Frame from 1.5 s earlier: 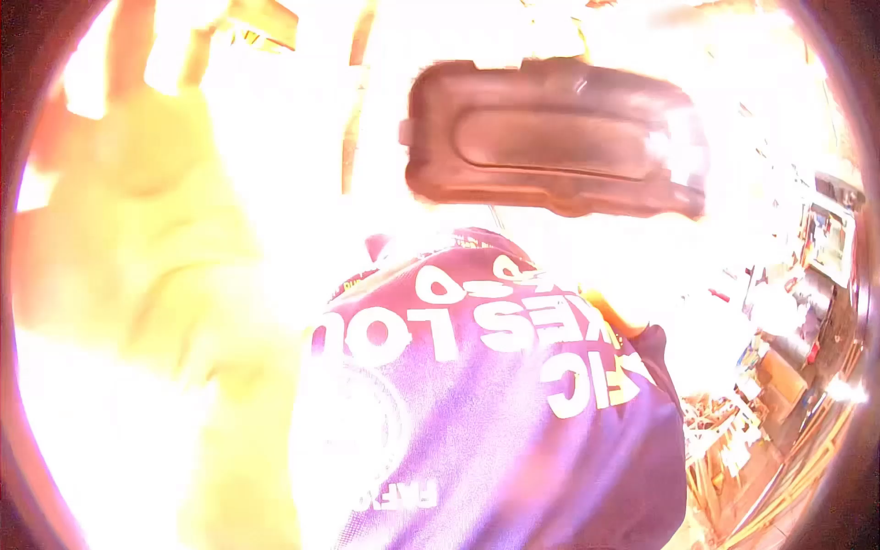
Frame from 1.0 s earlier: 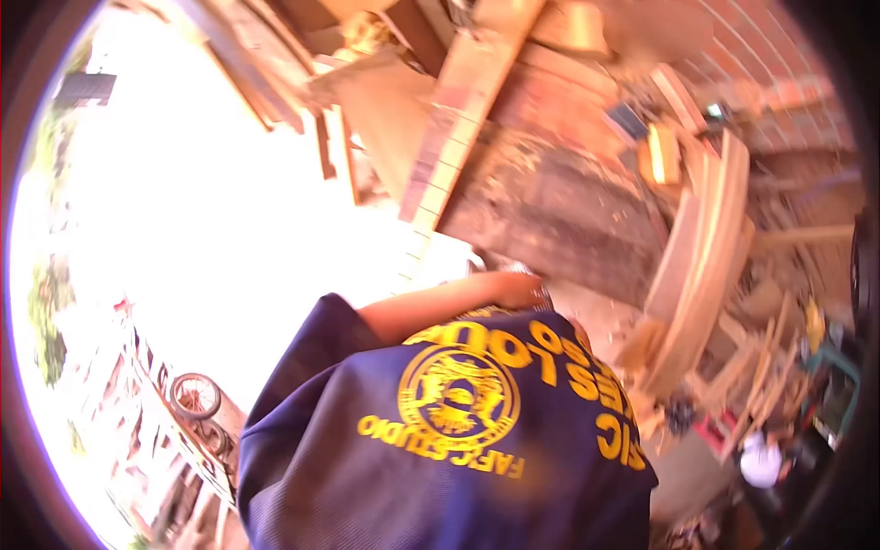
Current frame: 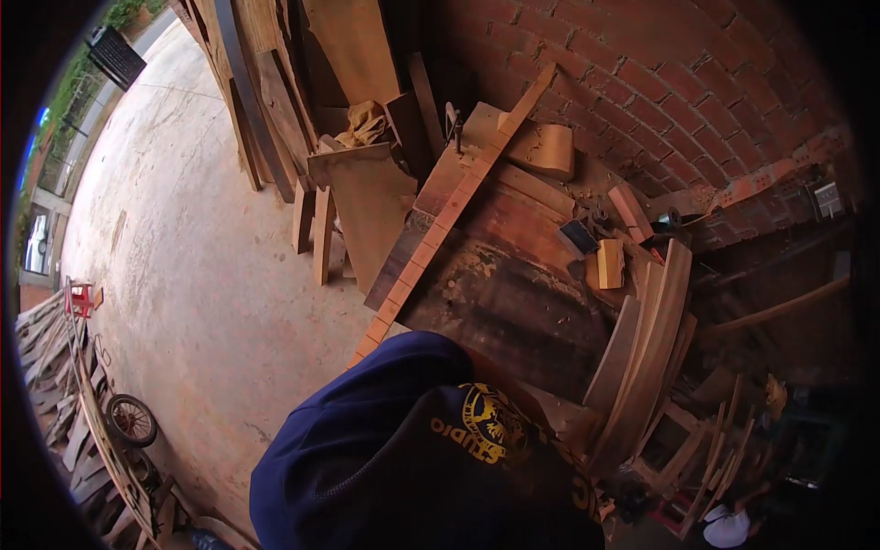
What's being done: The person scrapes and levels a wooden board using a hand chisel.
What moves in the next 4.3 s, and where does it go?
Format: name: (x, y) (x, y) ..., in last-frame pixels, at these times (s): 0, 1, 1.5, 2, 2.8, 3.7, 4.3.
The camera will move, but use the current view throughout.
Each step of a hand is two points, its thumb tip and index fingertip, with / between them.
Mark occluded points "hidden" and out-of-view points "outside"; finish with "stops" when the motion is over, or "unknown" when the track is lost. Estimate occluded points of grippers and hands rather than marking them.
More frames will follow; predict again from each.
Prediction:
long pale wooden board: (655, 349) (655, 349) (660, 339) (648, 301) (529, 232) (516, 264) (517, 267)
left hand: (568, 453)/(566, 441) (563, 462)/(552, 458) (457, 342)/(455, 344) (452, 347)/(450, 346) (416, 341)/(414, 339) (475, 350)/(477, 336) (450, 352)/(447, 338)

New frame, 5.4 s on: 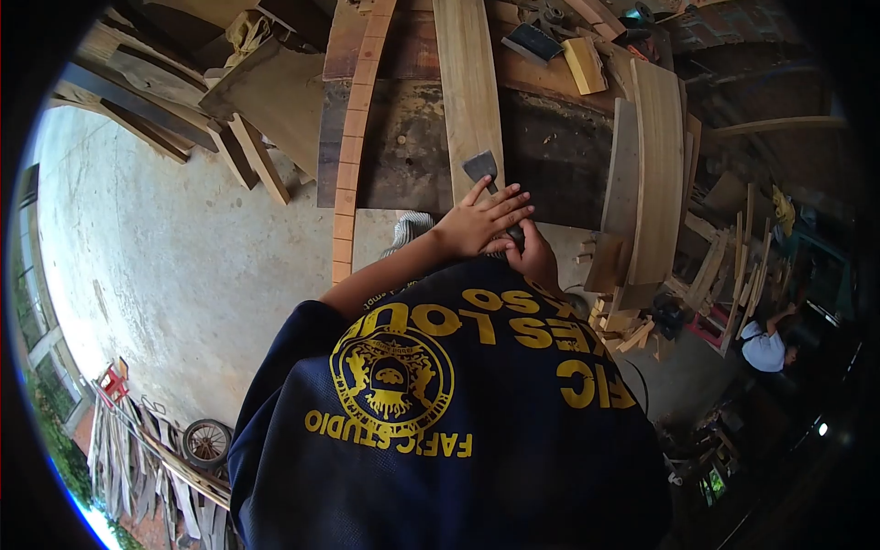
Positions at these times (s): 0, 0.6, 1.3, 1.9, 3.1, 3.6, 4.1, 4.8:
long pale wooden board: (469, 91) (475, 89) (469, 60) (469, 87) (469, 110) (472, 105) stops
wide-bladed dark chisel: (499, 202) (497, 219) (502, 156) (512, 162) (488, 93) (488, 112) (483, 136) (486, 146)
left hand: (512, 249)/(529, 207) (496, 223)/(521, 212) (484, 164)/(478, 119) (462, 228)/(470, 187) (456, 151)/(446, 118) (461, 158)/(451, 122) (464, 159)/(454, 124) (463, 159)/(458, 130)
right hand: (504, 240)/(516, 218) (508, 269)/(515, 236) (507, 206)/(519, 176) (520, 221)/(530, 191) (490, 152)/(498, 116) (490, 170)/(497, 133) (486, 194)/(493, 155) (496, 201)/(499, 165)

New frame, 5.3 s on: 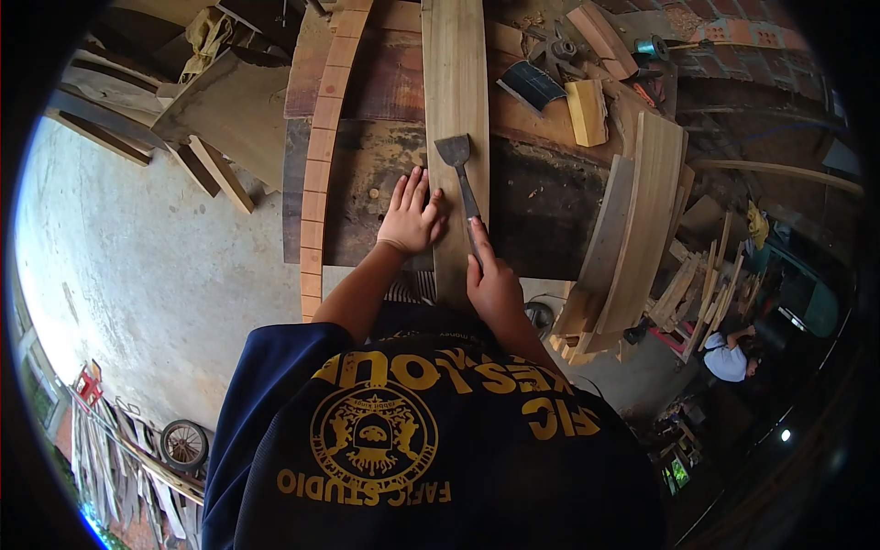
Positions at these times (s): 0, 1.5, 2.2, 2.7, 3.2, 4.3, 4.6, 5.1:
wide-bladed dark chisel: (466, 197) (449, 93) (447, 26) (453, 15) (448, 14) (444, 2) (459, 61) (491, 234)
right hand: (473, 262)/(478, 222) (451, 152)/(460, 109) (447, 81)/(456, 43) (453, 60)/(461, 26) (448, 60)/(457, 27) (441, 40)/(452, 9) (468, 107)/(480, 72) (489, 288)/(498, 258)

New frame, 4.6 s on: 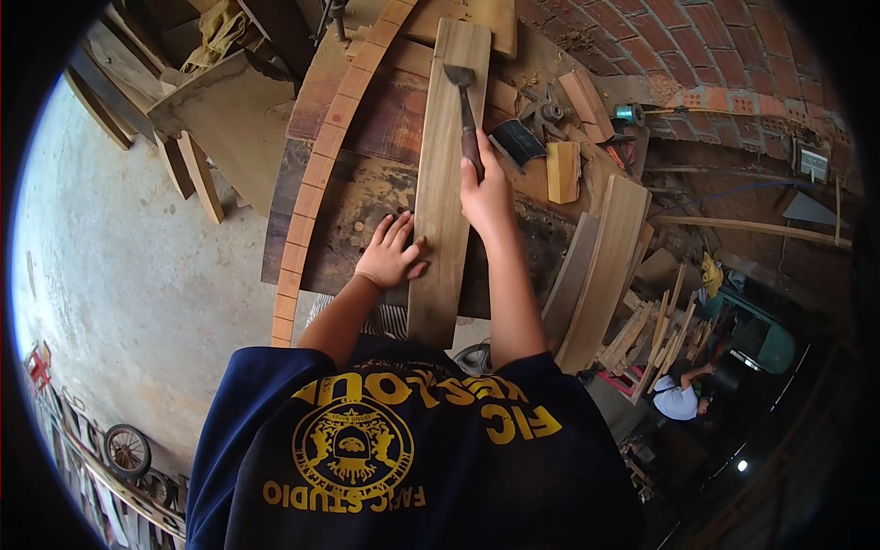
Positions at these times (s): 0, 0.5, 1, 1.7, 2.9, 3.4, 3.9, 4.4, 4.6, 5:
wide-bladed dark chisel: (466, 115) (467, 278) (468, 242) (471, 163) (488, 97) (487, 132) (496, 107) (493, 105) (494, 92) (494, 101)
right hand: (466, 160)/(482, 129) (460, 327)/(471, 300) (459, 291)/(475, 261) (462, 216)/(475, 181) (482, 137)/(491, 109) (483, 173)/(494, 147) (487, 145)/(498, 122) (483, 144)/(500, 114) (484, 135)/(499, 107) (484, 144)/(499, 116)

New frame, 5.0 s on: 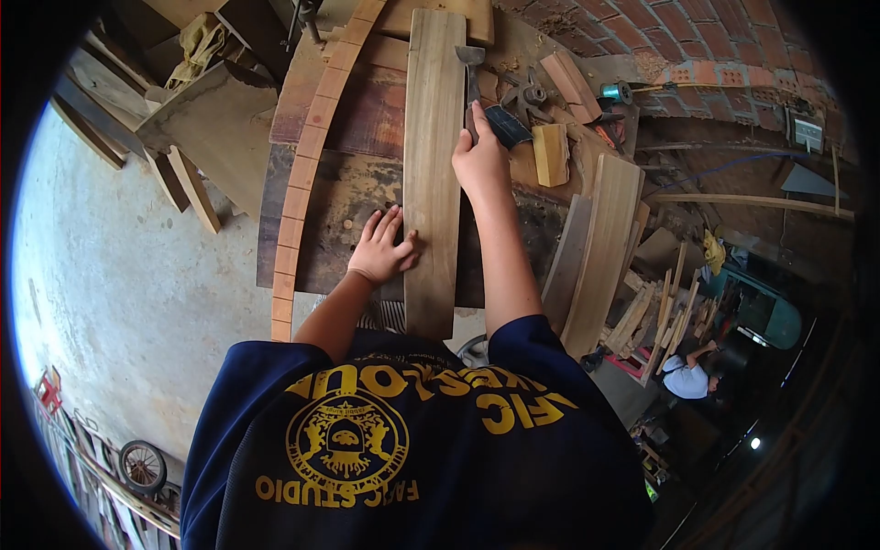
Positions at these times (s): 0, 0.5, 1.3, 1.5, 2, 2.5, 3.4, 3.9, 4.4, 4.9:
wide-bladed dark chisel: (472, 88) (472, 100) (471, 87) (472, 103) (472, 93) (473, 90) (472, 86) (467, 87) (470, 59) (471, 72)
right hand: (465, 132)/(479, 103) (461, 148)/(477, 117) (461, 134)/(473, 103) (461, 152)/(474, 121) (463, 143)/(475, 112) (467, 135)/(480, 104) (465, 131)/(478, 103) (462, 131)/(474, 103) (465, 97)/(473, 76) (470, 107)/(479, 82)

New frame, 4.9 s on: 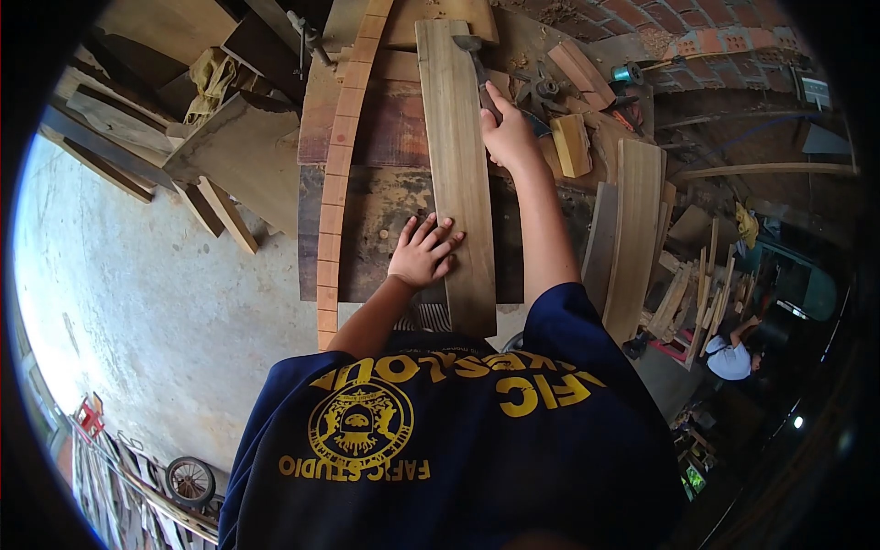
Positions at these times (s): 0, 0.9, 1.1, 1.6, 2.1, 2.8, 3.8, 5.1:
wide-bladed dark chisel: (481, 76) (500, 301) (499, 279) (506, 293) (506, 282) (499, 269) (501, 258) (500, 233)
right hand: (486, 110)/(490, 84) (504, 341)/(511, 315) (499, 322)/(506, 297) (515, 333)/(519, 307) (514, 323)/(519, 297) (504, 312)/(509, 285) (507, 300)/(512, 274) (508, 275)/(514, 249)

